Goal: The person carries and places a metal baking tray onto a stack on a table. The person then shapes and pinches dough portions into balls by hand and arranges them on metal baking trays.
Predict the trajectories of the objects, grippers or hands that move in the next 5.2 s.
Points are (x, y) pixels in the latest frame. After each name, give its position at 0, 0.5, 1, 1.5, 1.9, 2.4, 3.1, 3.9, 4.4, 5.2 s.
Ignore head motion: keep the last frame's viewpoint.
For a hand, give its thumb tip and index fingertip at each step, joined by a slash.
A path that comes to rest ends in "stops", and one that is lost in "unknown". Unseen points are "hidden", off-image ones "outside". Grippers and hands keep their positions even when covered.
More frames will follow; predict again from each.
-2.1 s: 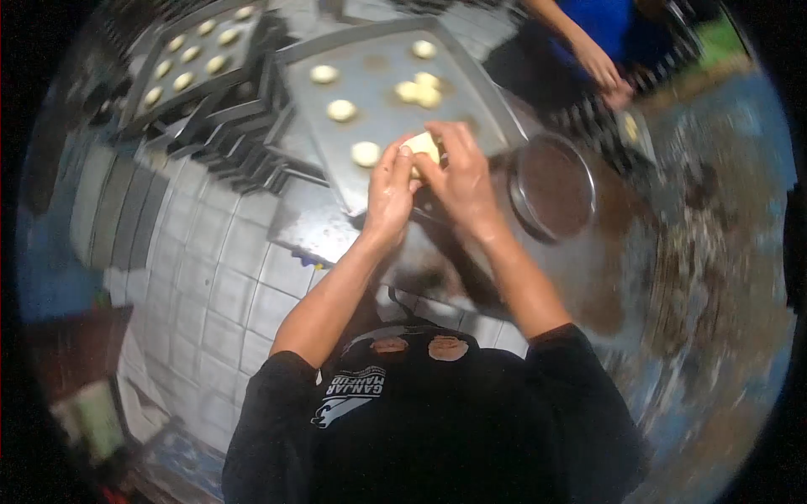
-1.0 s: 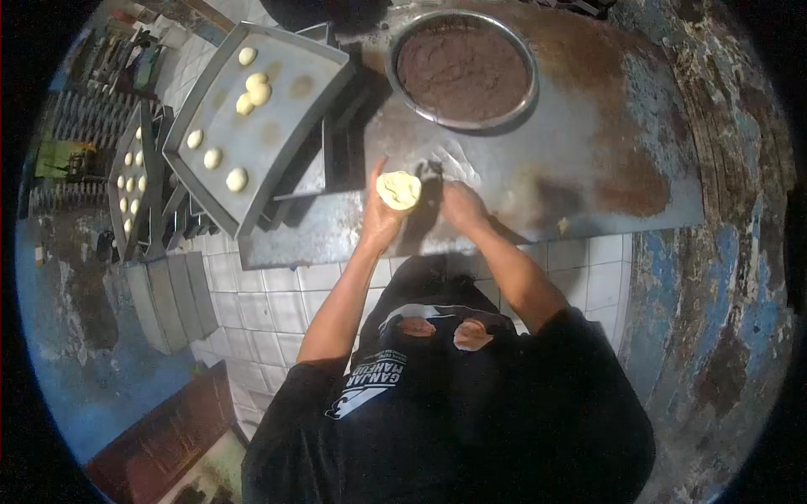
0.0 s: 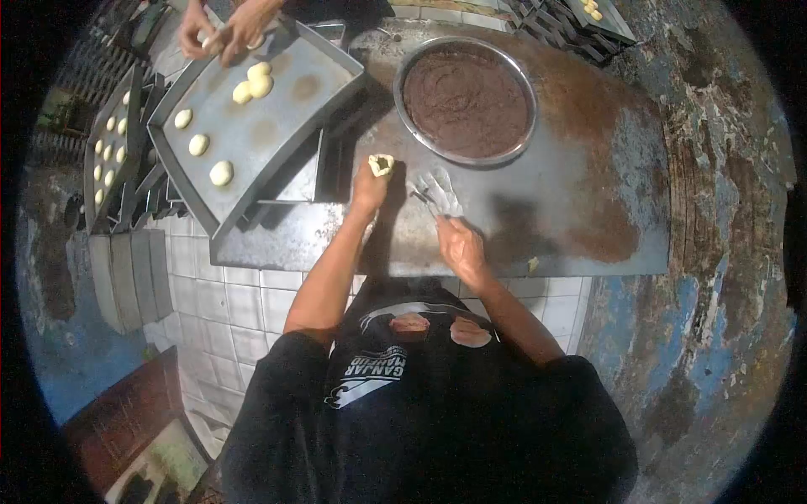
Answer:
metal spoon: (427, 202) (430, 212) (430, 212) (430, 212) (430, 212) (430, 212) (431, 211) (431, 211) (460, 159) (421, 196)
dough ball: (381, 165) (437, 249) (412, 309) (361, 286) (253, 174) (257, 143) (258, 131) stops
dough ball: (260, 86) (260, 86) (260, 86) (260, 86) (260, 86) (260, 86) (340, 198) (396, 266) (389, 181) (396, 171)
left hand: (387, 175)/(376, 154) (464, 273)/(458, 262) (427, 310)/(423, 274) (371, 296)/(386, 265) (230, 243)/(201, 218) (180, 281)/(179, 272) (289, 208)/(316, 212) (411, 275)/(411, 257) (405, 188)/(392, 151) (395, 174)/(386, 161)
right hand: (443, 229)/(440, 215) (471, 279)/(473, 256) (427, 329)/(418, 316) (387, 297)/(375, 282) (231, 178)/(238, 167) (237, 156)/(228, 146) (303, 233)/(310, 213) (445, 240)/(444, 227) (472, 171)/(472, 170) (437, 220)/(433, 208)

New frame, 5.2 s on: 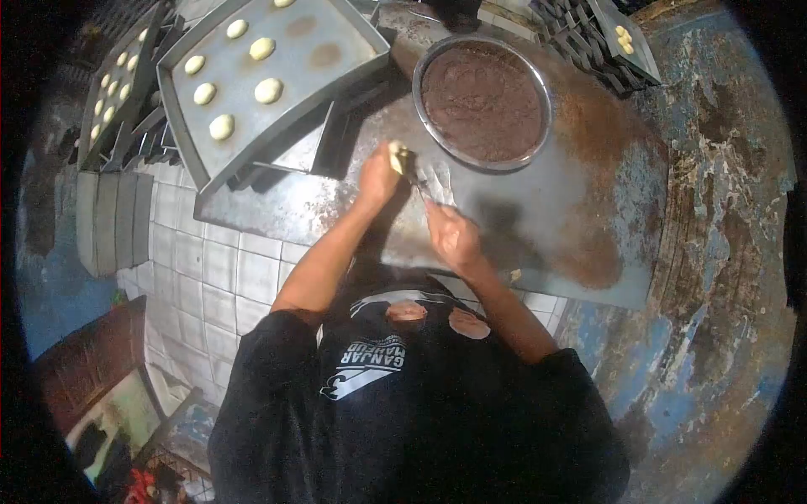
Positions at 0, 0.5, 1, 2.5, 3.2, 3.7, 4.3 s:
metal spoon: (420, 188) (438, 201) stops
dough ball: (398, 157) (426, 226) (453, 293) (296, 44) (314, 53) stops
dough ball: (262, 48) (262, 48) (262, 48) (262, 48) (262, 48) (318, 120) (406, 235)
left hand: (398, 160)/(392, 146) (448, 248)/(438, 220) (474, 311)/(478, 278) (206, 134)/(214, 108) (165, 167)/(172, 148) (191, 190)/(197, 177) (380, 246)/(391, 260)
right hand: (431, 214)/(430, 202) (455, 263)/(456, 238) (469, 296)/(466, 290) (275, 45)/(304, 31) outside/(299, 18) (248, 54)/(243, 44) (393, 274)/(395, 257)

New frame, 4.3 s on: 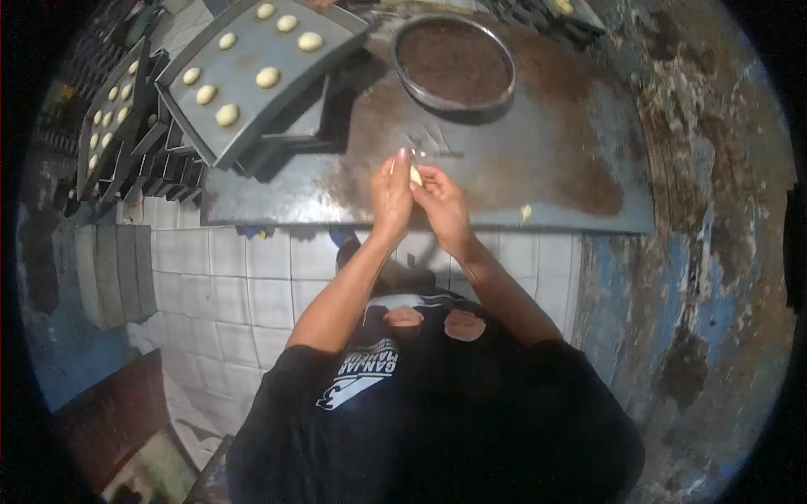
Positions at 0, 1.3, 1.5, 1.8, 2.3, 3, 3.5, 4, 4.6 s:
metal spoon: (434, 154) (437, 92) (423, 103) (425, 141) (423, 152) stops
dough ball: (415, 175) (394, 106) (406, 98) (386, 133) (445, 175) (447, 235) (370, 176) (271, 191) (280, 209)
left hand: (397, 157)/(409, 173) (404, 95)/(395, 78) (415, 86)/(401, 74) (394, 131)/(384, 118) (478, 176)/(474, 176) (475, 242)/(460, 245) (351, 154)/(384, 150) (257, 161)/(281, 169) (275, 184)/(288, 205)
right hand: (414, 184)/(412, 172) (447, 82)/(444, 86) (423, 106)/(423, 102) (442, 152)/(443, 140) (487, 183)/(488, 158) (528, 208)/(525, 202) (428, 142)/(427, 139) (299, 110)/(303, 97) (468, 154)/(475, 152)

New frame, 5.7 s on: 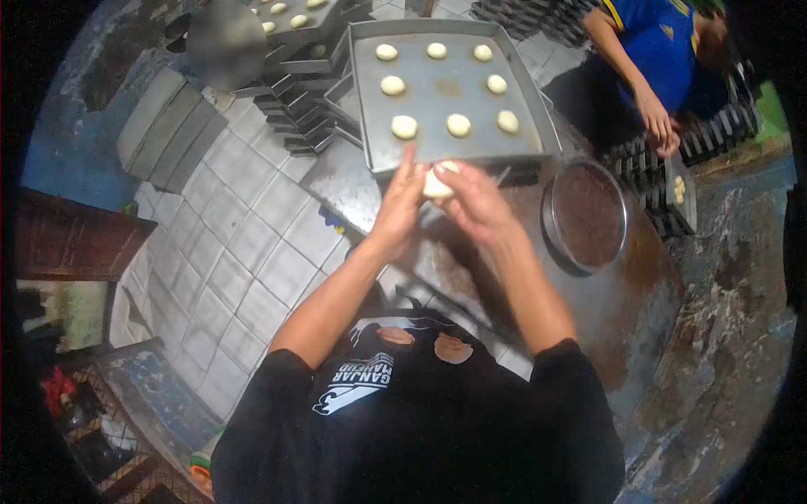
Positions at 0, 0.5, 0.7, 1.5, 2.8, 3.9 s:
metal baking tray: (448, 96) (448, 96) (437, 93) (346, 9) outside outside
metal spoon: (523, 272) (523, 272) (523, 272) (523, 272) (523, 272) (525, 253)
dough ball: (458, 125) (458, 125) (458, 125) (353, 35) (250, 10) (250, 10)
dough ball: (507, 121) (507, 121) (507, 121) (412, 24) (262, 16) (262, 16)
dough ball: (438, 181) (434, 100) (433, 79) (328, 1) outside hidden
dough ball: hidden hidden hidden hidden (446, 205) (503, 263)
left hand: (418, 164)/(418, 148) (270, 178)/(275, 176) (351, 152)/(353, 158) (268, 72)/(273, 68) (443, 185)/(450, 201) (508, 285)/(515, 262)
right hand: (440, 166)/(428, 168) (418, 78)/(434, 68) (447, 35)/(443, 54) (397, 198)/(391, 178) (448, 207)/(459, 201) (521, 268)/(519, 270)

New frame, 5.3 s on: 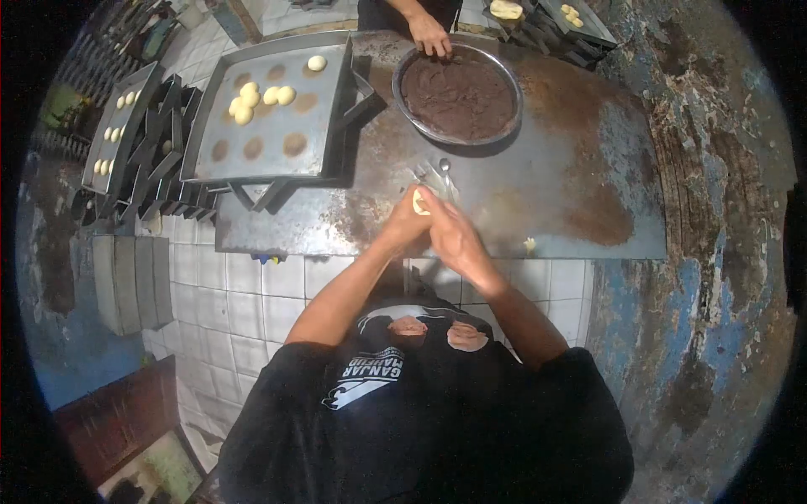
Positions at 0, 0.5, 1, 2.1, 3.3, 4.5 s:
metal spoon: (446, 176) (446, 176) (446, 176) (446, 176) (446, 176) (414, 122)
dough ball: (420, 202) (435, 242) (346, 274) (286, 145) (292, 140) (292, 140)
dough ball: (286, 94) (286, 94) (286, 94) (286, 94) (404, 255) (403, 128)
left hand: (442, 216)/(432, 193) (452, 253)/(443, 223) (373, 276)/(377, 258) (197, 199)/(203, 189) (414, 261)/(415, 250) (409, 120)/(395, 107)
right hand: (436, 221)/(431, 185) (452, 240)/(446, 224) (357, 276)/(350, 241) (264, 130)/(276, 119) (420, 254)/(417, 251) (417, 128)/(418, 123)

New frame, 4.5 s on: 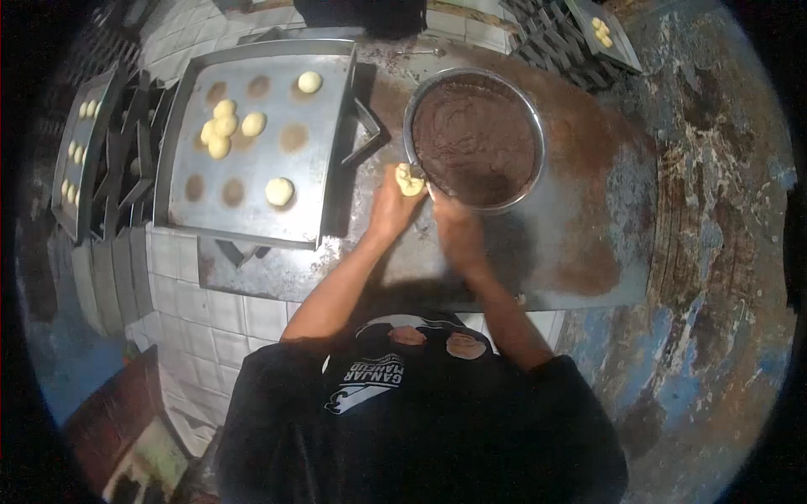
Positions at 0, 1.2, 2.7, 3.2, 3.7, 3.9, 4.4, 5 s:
metal spoon: (425, 181) (455, 234) (455, 234) (455, 234) (455, 234) (448, 229) (442, 228) (434, 225)
dough ball: (410, 179) (413, 327) (231, 186) stops
dough ball: (218, 146) (218, 146) (216, 147) (351, 313) (404, 346) (406, 301) (396, 197) (417, 203)
left hand: (422, 188)/(406, 168) (439, 365)/(431, 334) (177, 268)/(181, 257) (330, 300)/(343, 302) (421, 343)/(424, 329) (425, 315)/(421, 292) (412, 205)/(401, 182) (415, 206)/(407, 191)
right hand: (433, 210)/(433, 199) (438, 351)/(429, 339) (209, 153)/(222, 142) (348, 317)/(352, 300) (410, 354)/(409, 342) (460, 251)/(460, 245) (453, 180)/(453, 183) (447, 252)/(445, 238)

